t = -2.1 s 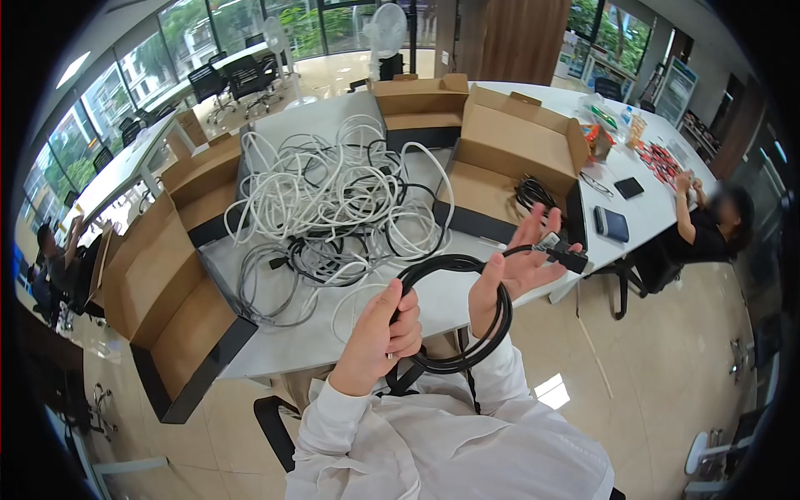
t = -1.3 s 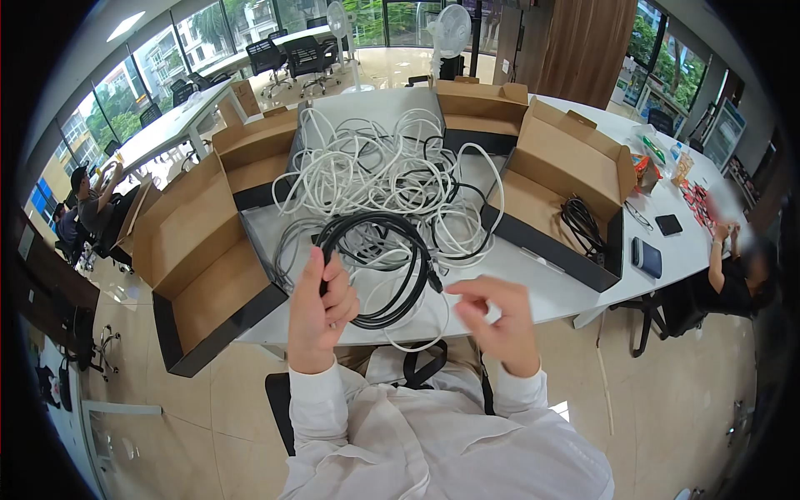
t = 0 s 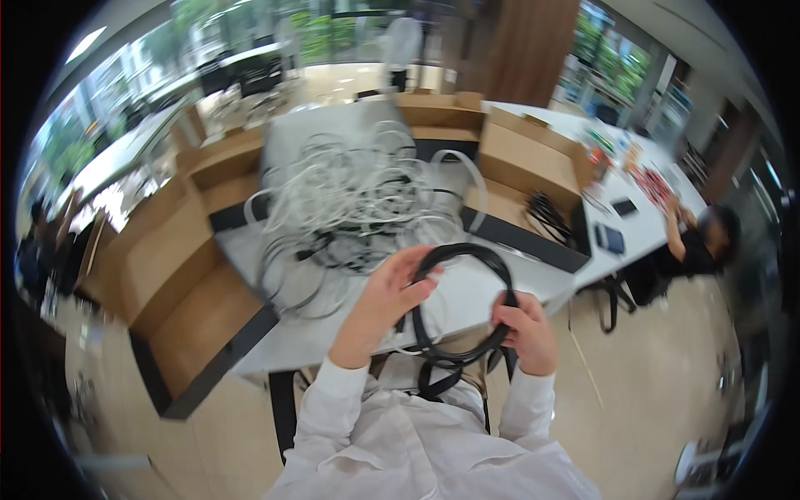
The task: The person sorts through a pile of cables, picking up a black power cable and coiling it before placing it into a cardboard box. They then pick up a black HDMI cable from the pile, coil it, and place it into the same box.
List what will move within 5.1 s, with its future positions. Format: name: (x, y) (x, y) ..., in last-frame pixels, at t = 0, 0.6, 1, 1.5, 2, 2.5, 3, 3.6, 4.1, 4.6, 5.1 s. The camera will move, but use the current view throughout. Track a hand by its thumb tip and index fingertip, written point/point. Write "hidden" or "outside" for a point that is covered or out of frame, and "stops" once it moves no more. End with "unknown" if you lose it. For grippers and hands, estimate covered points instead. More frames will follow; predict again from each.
black power cable: (460, 304) (201, 301) (208, 319) stops
black HDMI cable: (350, 247) (350, 247) (350, 247) (350, 247) (350, 247) (350, 247) (350, 247) (350, 247) (350, 247) (369, 256) (355, 233)
white cable: (450, 206) (450, 206) (450, 206) (450, 206) (450, 206) (450, 206) (450, 206) (450, 206) (440, 238) (471, 217) (471, 217)
gray cable: (304, 272) (304, 272) (304, 272) (304, 272) (304, 272) (304, 272) (310, 263) (311, 264) (318, 276) (318, 276) (317, 261)
left hand: (431, 283)/(432, 250) (312, 357)/(292, 339) (295, 329)/(293, 313) (292, 324)/(295, 316) (317, 296)/(319, 285) (337, 314)/(339, 297) (340, 314)/(340, 300) (334, 308)/(325, 290) (320, 309)/(314, 294) (335, 309)/(338, 303) (337, 310)/(341, 304)
right hand: (498, 309)/(500, 319) (212, 293)/(224, 301) (221, 313)/(231, 299) (318, 214)/(306, 208) (451, 258)/(441, 256) (352, 294)/(338, 284) (378, 221)/(370, 215) (410, 262)/(399, 241) (421, 218)/(421, 211) (386, 241)/(368, 229) (386, 184)/(386, 177)

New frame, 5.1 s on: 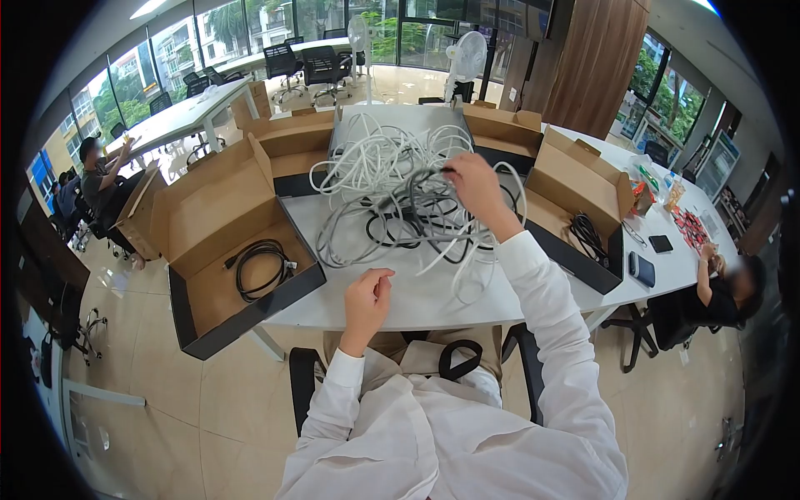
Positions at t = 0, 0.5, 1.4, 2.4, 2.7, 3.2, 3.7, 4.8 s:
black HDMI cable: (412, 216) (424, 240) (428, 254) (412, 202) (396, 192) (457, 196) (475, 190) (464, 188)
gray cable: (381, 225) (386, 239) (396, 248) (434, 261) (399, 255) stops
left hand: (385, 279)/(390, 274) (378, 279)/(385, 275) (378, 249)/(380, 236) (336, 196)/(346, 183) (342, 197)/(324, 170) (440, 261)/(430, 215) (430, 244)/(431, 207) (427, 226)/(437, 207)
right hand: (449, 175)/(450, 169) (434, 209)/(436, 199) (472, 244)/(477, 238) (422, 223)/(426, 198) (432, 189)/(437, 186) (514, 123)/(504, 102) (494, 150)/(491, 135) (488, 168)/(486, 161)

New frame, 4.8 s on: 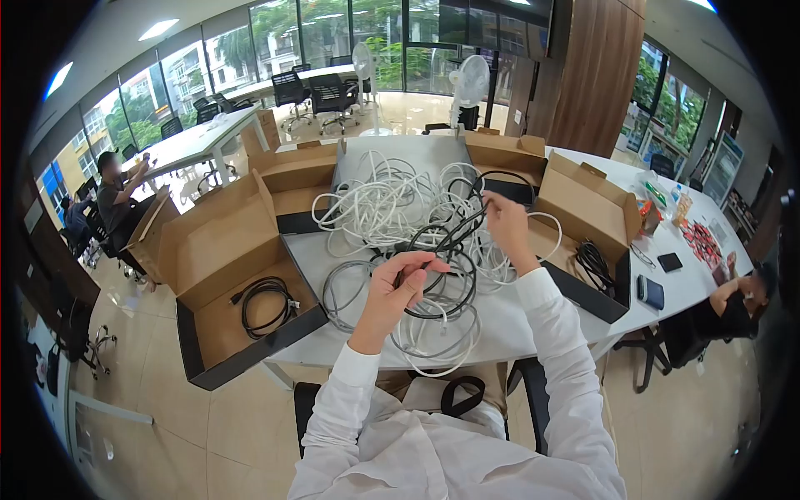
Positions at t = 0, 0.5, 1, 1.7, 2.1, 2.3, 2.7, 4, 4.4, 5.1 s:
black HDMI cable: (448, 247) (441, 244) (412, 241) (431, 231) (426, 229) (419, 226) (411, 237) (410, 238) (406, 240) (416, 246)
white cable: (506, 247) (506, 247) (506, 247) (529, 231) (511, 251) (503, 257) (500, 260) (503, 269) (507, 268) (520, 268)
left hand: (422, 273)/(432, 254) (409, 265)/(417, 255) (355, 274)/(360, 264) (351, 271)/(356, 263) (363, 273)/(368, 264) (355, 274)/(361, 265) (353, 275)/(356, 264) (350, 275)/(355, 270) (350, 275)/(355, 271) (358, 275)/(362, 270)
right hand: (489, 204)/(487, 197) (512, 164)/(508, 155) (506, 201)/(503, 198) (544, 151)/(535, 140) (540, 143)/(526, 137) (515, 156)/(502, 160) (515, 188)/(515, 180) (523, 217)/(508, 188) (523, 209)/(509, 183) (537, 187)/(536, 193)

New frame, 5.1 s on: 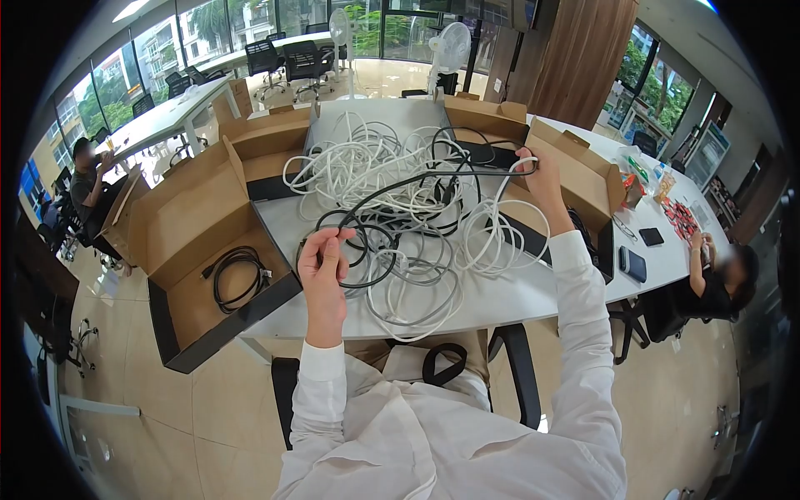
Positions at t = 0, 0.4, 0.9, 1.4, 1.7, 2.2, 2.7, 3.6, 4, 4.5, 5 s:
black HDMI cable: (394, 206) (388, 202) (382, 208) (426, 193) (463, 194) (385, 219) (361, 212) (361, 196) (347, 174) (351, 172) (381, 198)
left hand: (331, 238)/(336, 232) (325, 239)/(328, 232) (318, 239)/(321, 232) (331, 238)/(334, 229) (333, 231)/(339, 219) (275, 193)/(280, 174) (206, 163)/(218, 144) (297, 109)/(327, 108) (256, 124)/(288, 113) (246, 132)/(275, 122) (331, 139)/(354, 136)
right hand: (521, 149)/(519, 155) (526, 157)/(533, 131) (529, 171)/(518, 138) (539, 146)/(534, 143) (555, 133)/(547, 122) (529, 202)/(525, 187) (542, 197)/(540, 189) (424, 259)/(414, 248) (461, 195)/(457, 187) (492, 184)/(491, 175) (461, 225)/(442, 212)

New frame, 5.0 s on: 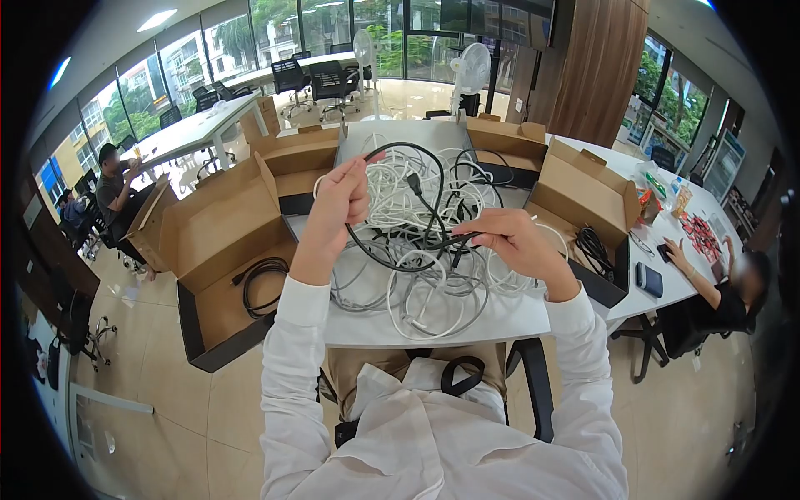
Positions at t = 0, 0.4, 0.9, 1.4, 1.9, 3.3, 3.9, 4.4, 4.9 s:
black HDMI cable: (406, 215) (410, 205) (412, 201) (427, 206) (422, 202) (486, 242) (494, 262) (485, 291) (479, 297)
left hand: (362, 161)/(382, 159) (327, 154)/(344, 149) (357, 157)/(376, 151) (378, 162)/(403, 158) (335, 158)/(365, 146) (431, 203)/(446, 198) (464, 200)/(474, 162) (466, 267)/(480, 258) (461, 277)/(452, 282)
right hand: (478, 240)/(460, 229) (549, 241)/(533, 246) (462, 257)/(457, 244) (447, 241)/(465, 226) (486, 254)/(490, 249) (534, 237)/(530, 221) (515, 255)/(505, 254) (512, 287)/(531, 253) (506, 318)/(496, 307)

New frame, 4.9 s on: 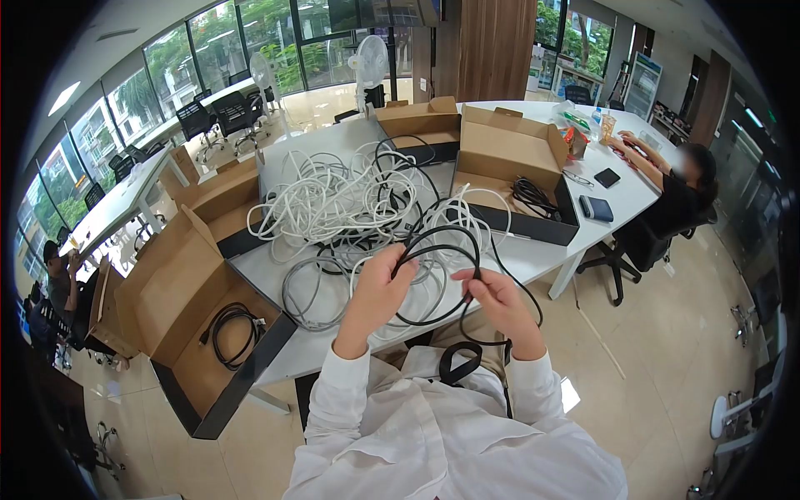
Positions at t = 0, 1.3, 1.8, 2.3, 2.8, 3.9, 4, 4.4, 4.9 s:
black HDMI cable: (438, 275) (400, 293) (365, 293) (400, 287) (451, 295) (402, 273) (410, 278) (455, 297) (416, 275)
left hand: (414, 262)/(407, 269) (345, 302)/(361, 326) (316, 306)/(334, 334) (352, 307)/(377, 343) (438, 334)/(445, 321) (345, 281)/(359, 314) (358, 285)/(368, 316) (408, 290)/(409, 317) (365, 272)/(381, 292)
right hand: (471, 286)/(458, 279) (450, 306)/(444, 296) (433, 329)/(417, 319) (440, 273)/(429, 279) (497, 257)/(475, 262) (441, 315)/(427, 305) (447, 301)/(431, 288) (510, 253)/(474, 267) (488, 269)/(466, 260)

